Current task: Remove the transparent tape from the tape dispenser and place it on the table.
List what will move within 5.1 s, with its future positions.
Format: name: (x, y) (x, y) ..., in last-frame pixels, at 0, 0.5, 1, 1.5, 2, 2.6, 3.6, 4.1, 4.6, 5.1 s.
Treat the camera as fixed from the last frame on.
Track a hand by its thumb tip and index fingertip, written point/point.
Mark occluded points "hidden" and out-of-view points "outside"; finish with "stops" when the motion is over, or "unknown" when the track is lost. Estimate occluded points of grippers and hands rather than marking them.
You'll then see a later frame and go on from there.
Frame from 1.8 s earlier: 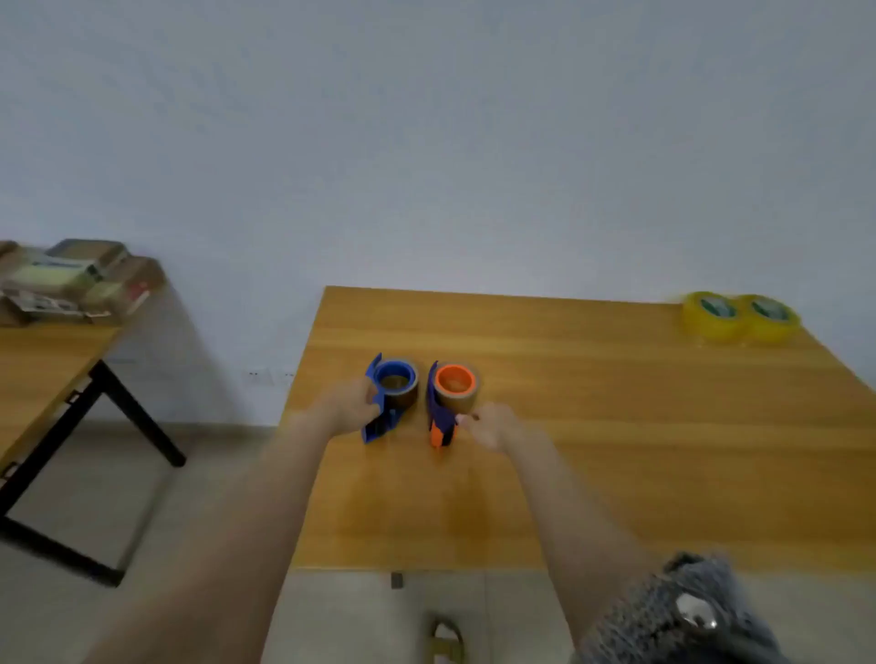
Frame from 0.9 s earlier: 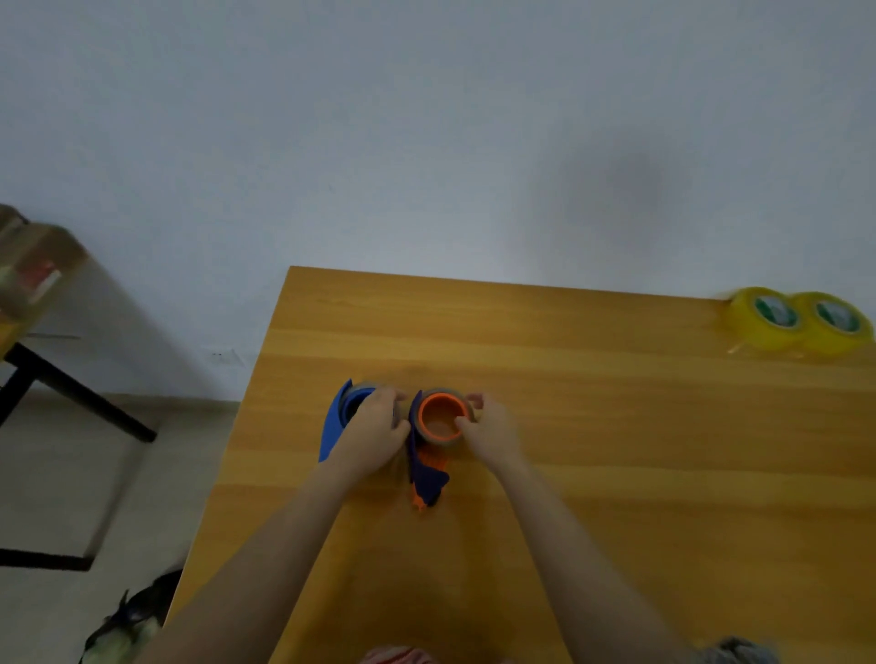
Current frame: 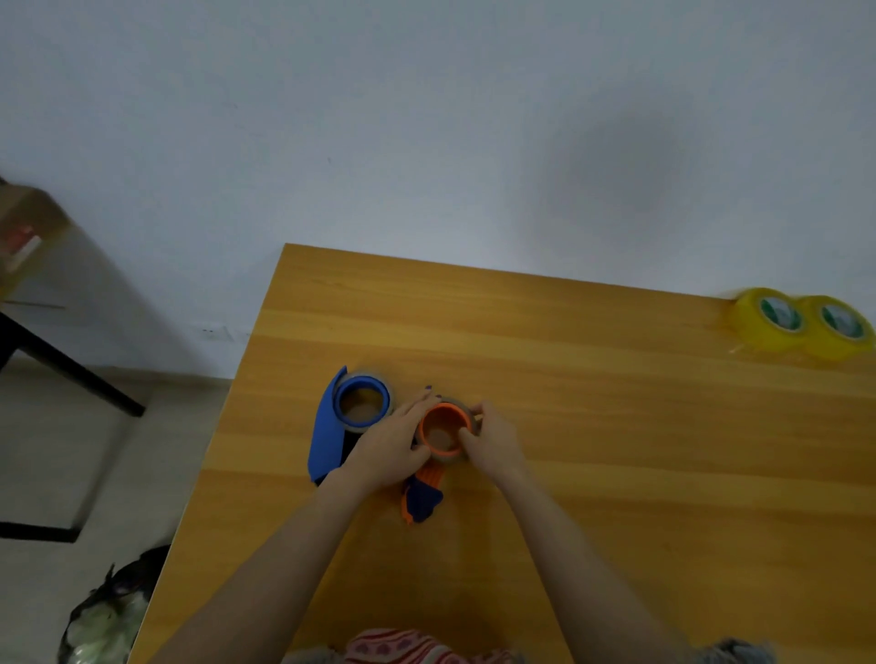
blue tape dispenser: (333, 433) (333, 433) (333, 433) (333, 433) (333, 433) (351, 439) (352, 467) (349, 464) (345, 474) (350, 480)
orange tape dispenser: (431, 467) (437, 480) (461, 493) (461, 485) (455, 479) stops
thin brownish transparent tape roll: (446, 429) (450, 437) (474, 450) (473, 423) (442, 366) (459, 294) stops
thin brownish transparent tape roll: (363, 401) (363, 401) (363, 401) (363, 401) (363, 401) (365, 401) (370, 426) (370, 431) (367, 436) (366, 440)
left hand: (432, 440)/(442, 393) (414, 434)/(414, 405) (458, 472)/(463, 410) (478, 450)/(460, 382) (428, 385)/(421, 339) (343, 399)/(345, 363) (346, 410)/(346, 386) (336, 410)/(331, 387) (317, 423)/(316, 392) (344, 426)/(326, 444)
right hand: (459, 425)/(467, 415) (464, 424)/(469, 411) (486, 441)/(495, 434) (493, 403)/(493, 405) (466, 346)/(463, 368) (464, 302)/(469, 310) (376, 406)/(375, 382) (387, 410)/(378, 389) (382, 416)/(375, 400) (380, 408)/(374, 399)

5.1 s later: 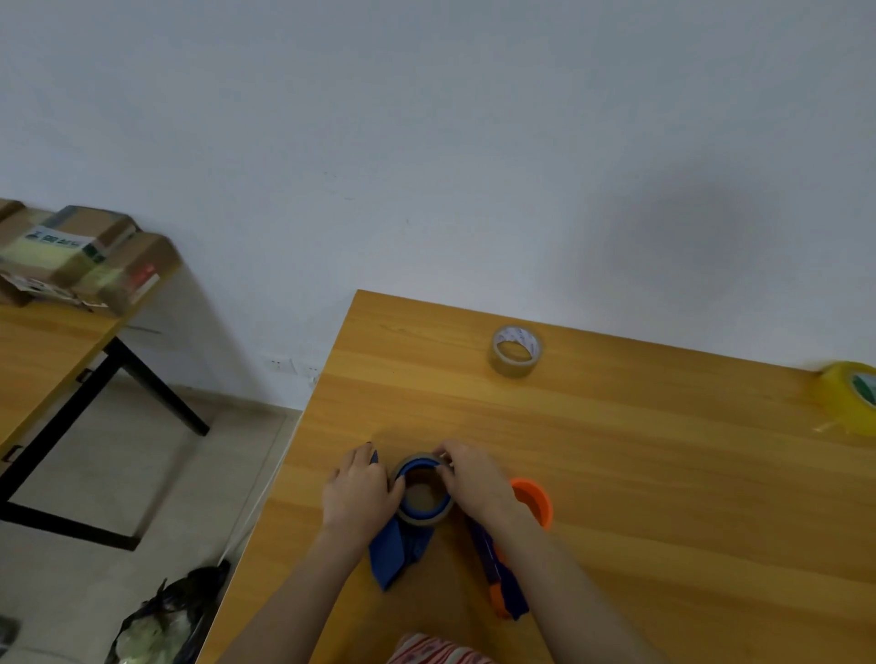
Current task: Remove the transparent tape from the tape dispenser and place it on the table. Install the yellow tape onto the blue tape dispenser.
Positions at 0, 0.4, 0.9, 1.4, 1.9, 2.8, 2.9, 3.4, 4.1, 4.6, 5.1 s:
blue tape dispenser: (402, 527) (404, 530) (406, 528) (406, 528) (406, 528) (401, 535) (400, 530) (400, 529) (407, 477) (378, 522) (376, 542)
thin brownish transparent tape roll: (424, 489) (425, 481) (432, 419) (451, 348) (451, 335) stops
left hand: (403, 472)/(384, 488) (400, 458)/(386, 478) (404, 398)/(390, 419) (406, 401)/(410, 408) (380, 424)/(389, 432) (373, 470)/(377, 470) (371, 469)/(375, 474) (385, 452)/(395, 460) (342, 403)/(362, 417) (312, 459)/(326, 478) (327, 490)/(321, 484)
right hand: (439, 458)/(433, 448) (441, 444)/(435, 439) (452, 396)/(450, 391) (473, 346)/(470, 352) (465, 342)/(463, 351) (432, 473)/(425, 468) (429, 467)/(425, 461) (429, 469)/(430, 435) (462, 426)/(462, 418) (425, 460)/(412, 448) (416, 485)/(413, 486)

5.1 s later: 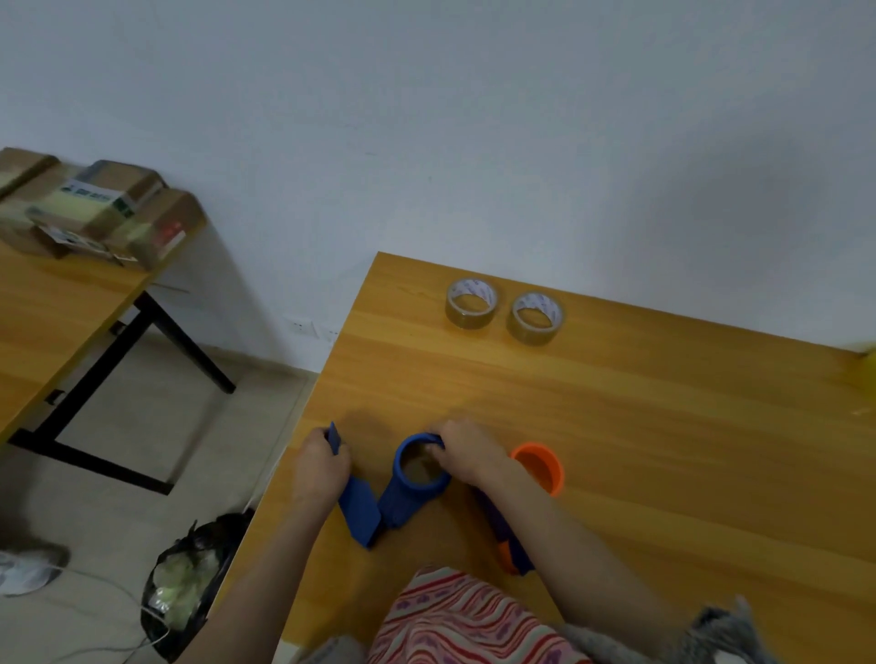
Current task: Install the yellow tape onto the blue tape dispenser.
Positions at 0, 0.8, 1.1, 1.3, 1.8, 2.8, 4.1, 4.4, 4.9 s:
orange tape dispenser: (523, 500) (521, 521) (521, 521) (525, 502) stops
yellow tape roll: (869, 379) (869, 379) (869, 379) (869, 379) (869, 379) (869, 379) outside outside outside
left hand: (342, 442)/(337, 436) (484, 499)/(487, 485) (498, 468)/(520, 463) (521, 444)/(542, 428) (619, 486)/(630, 464) (862, 516)/(864, 496) outside outside outside
right hand: (429, 442)/(427, 444) (559, 464)/(530, 449) (536, 454)/(534, 438) (560, 422)/(562, 425) (675, 484)/(662, 501) outside outside outside outside

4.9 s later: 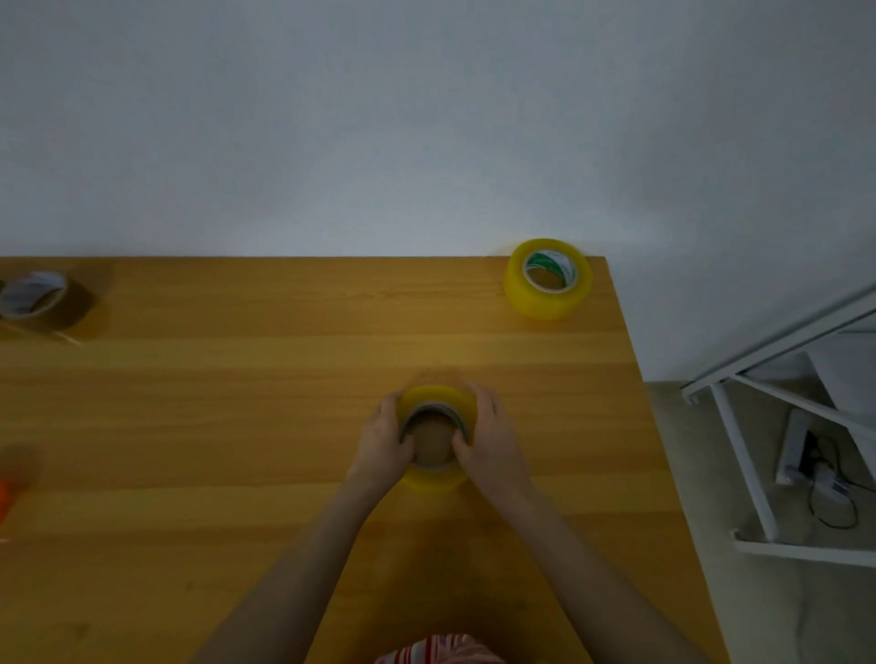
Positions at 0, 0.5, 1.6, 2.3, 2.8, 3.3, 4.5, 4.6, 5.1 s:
yellow tape roll: (435, 435) (407, 461) outside outside outside outside outside outside outside
left hand: (410, 429)/(398, 385) (376, 449)/(373, 404) outside outside outside outside outside outside outside
right hand: (453, 423)/(463, 377) (412, 425)/(414, 397) outside outside outside outside outside outside outside

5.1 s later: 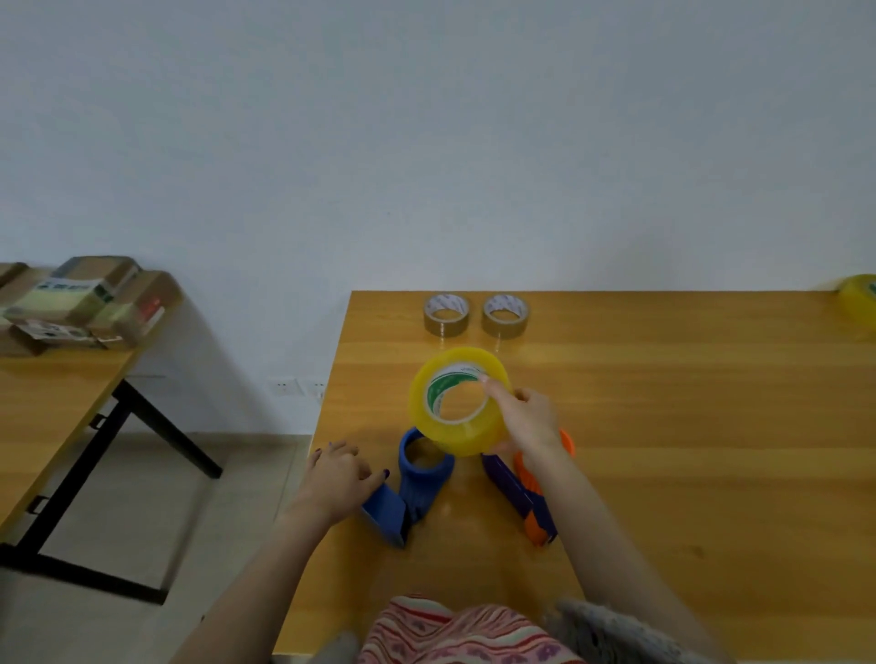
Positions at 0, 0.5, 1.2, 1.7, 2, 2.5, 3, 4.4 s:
blue tape dispenser: (408, 493) (391, 507) (390, 507) (392, 508) (390, 510) (395, 519) (395, 512) (390, 499)
yellow tape roll: (460, 400) (411, 438) (415, 453) (420, 457) (412, 463) (406, 472) (400, 464) (393, 437)
left hand: (382, 468)/(368, 497) (324, 474)/(320, 476) (335, 473)/(336, 490) (337, 473)/(340, 486) (342, 464)/(340, 482) (389, 459)/(354, 455) (380, 451)/(358, 454) (328, 425)/(336, 411)
right hand: (480, 374)/(494, 393) (421, 408)/(443, 426) (421, 418)/(449, 424) (432, 422)/(456, 447) (426, 424)/(447, 439) (410, 423)/(424, 449) (409, 438)/(435, 429) (384, 447)/(399, 433)

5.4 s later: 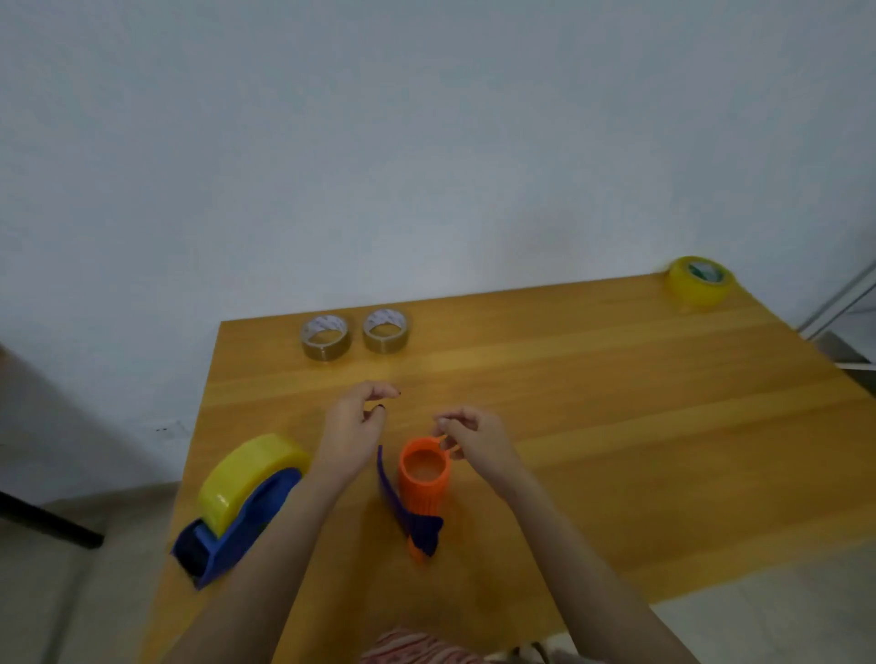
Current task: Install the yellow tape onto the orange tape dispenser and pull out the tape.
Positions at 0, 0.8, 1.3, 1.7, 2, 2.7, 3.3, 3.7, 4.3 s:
yellow tape roll: (701, 279) (701, 279) (701, 279) (701, 279) (698, 276) (691, 345) (621, 407) (578, 416) (464, 427)
left hand: (377, 403)/(398, 391) (560, 393)/(564, 381) (625, 387)/(629, 379) (679, 374)/(690, 364) (664, 398)/(680, 378) (698, 383)/(685, 366) (669, 432)/(618, 391) (595, 458)/(580, 413) (394, 468)/(378, 449)
right hand: (440, 419)/(432, 418) (610, 393)/(599, 397) (680, 350)/(671, 356) (707, 301)/(701, 292) (694, 293)/(701, 278) (696, 332)/(701, 342) (654, 359)/(616, 383) (606, 410)/(598, 417) (491, 428)/(483, 433)

